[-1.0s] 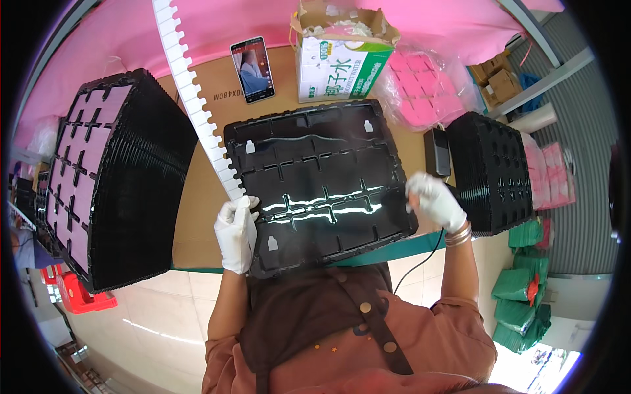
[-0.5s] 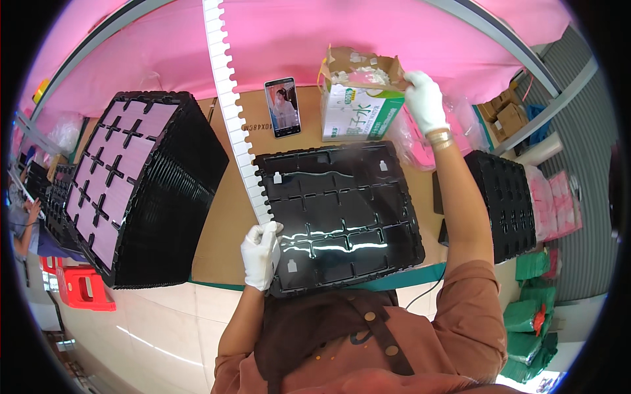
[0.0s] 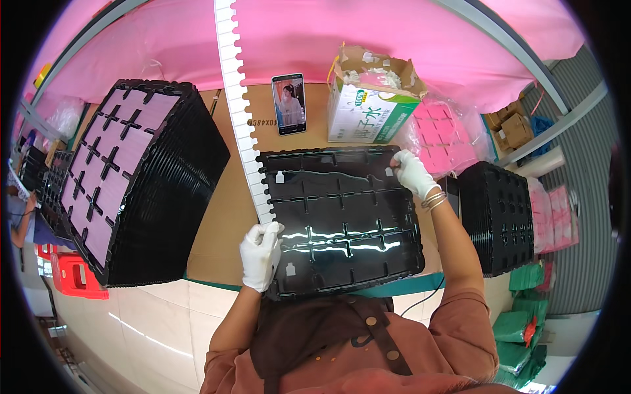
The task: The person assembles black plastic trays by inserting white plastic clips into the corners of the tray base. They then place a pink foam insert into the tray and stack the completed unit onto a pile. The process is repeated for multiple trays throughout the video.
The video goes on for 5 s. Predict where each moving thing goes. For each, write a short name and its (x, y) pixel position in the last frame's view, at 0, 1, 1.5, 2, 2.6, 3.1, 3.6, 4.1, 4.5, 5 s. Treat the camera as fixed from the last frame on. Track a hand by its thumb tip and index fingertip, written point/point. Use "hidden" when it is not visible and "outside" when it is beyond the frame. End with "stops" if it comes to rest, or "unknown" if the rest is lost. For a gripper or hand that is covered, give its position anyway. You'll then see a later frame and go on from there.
long white strip of adhesive tabs: (238, 108) (238, 109) (246, 102) (248, 111) (252, 116) (251, 136) (256, 140) (245, 133) (230, 108) (224, 104)
left hand: (274, 226)/(277, 228) (274, 226)/(278, 227) (275, 224)/(280, 225) (274, 223)/(281, 226) (276, 221)/(281, 224) (273, 223)/(279, 224) (275, 221)/(280, 223) (269, 222)/(275, 223) (237, 221)/(244, 220) (194, 237)/(193, 231)
right hand: (399, 171)/(393, 167) (420, 78)/(414, 71) (302, 175)/(293, 174) (295, 172)/(292, 171) (412, 77)/(402, 66) (314, 271)/(303, 266) (305, 265)/(305, 266) (387, 91)/(383, 86) (450, 145)/(450, 142) (425, 157)/(426, 154)

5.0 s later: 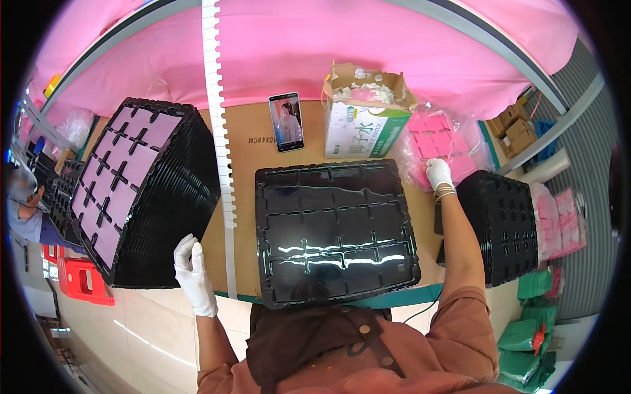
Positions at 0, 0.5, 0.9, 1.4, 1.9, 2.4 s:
pink foam insert sheet: (434, 140) (461, 183) (348, 221) (342, 227) stops
left hand: (196, 246)/(195, 240) (340, 232)/(358, 241) (303, 229)/(301, 227) (293, 234)/(277, 207) (293, 225)/(280, 205) (283, 222)/(271, 204)
right hand: (424, 169)/(425, 166) (443, 193)/(438, 190) (363, 262)/(361, 257) (387, 213)/(400, 204) (399, 224)/(406, 225) (397, 227)/(404, 213)

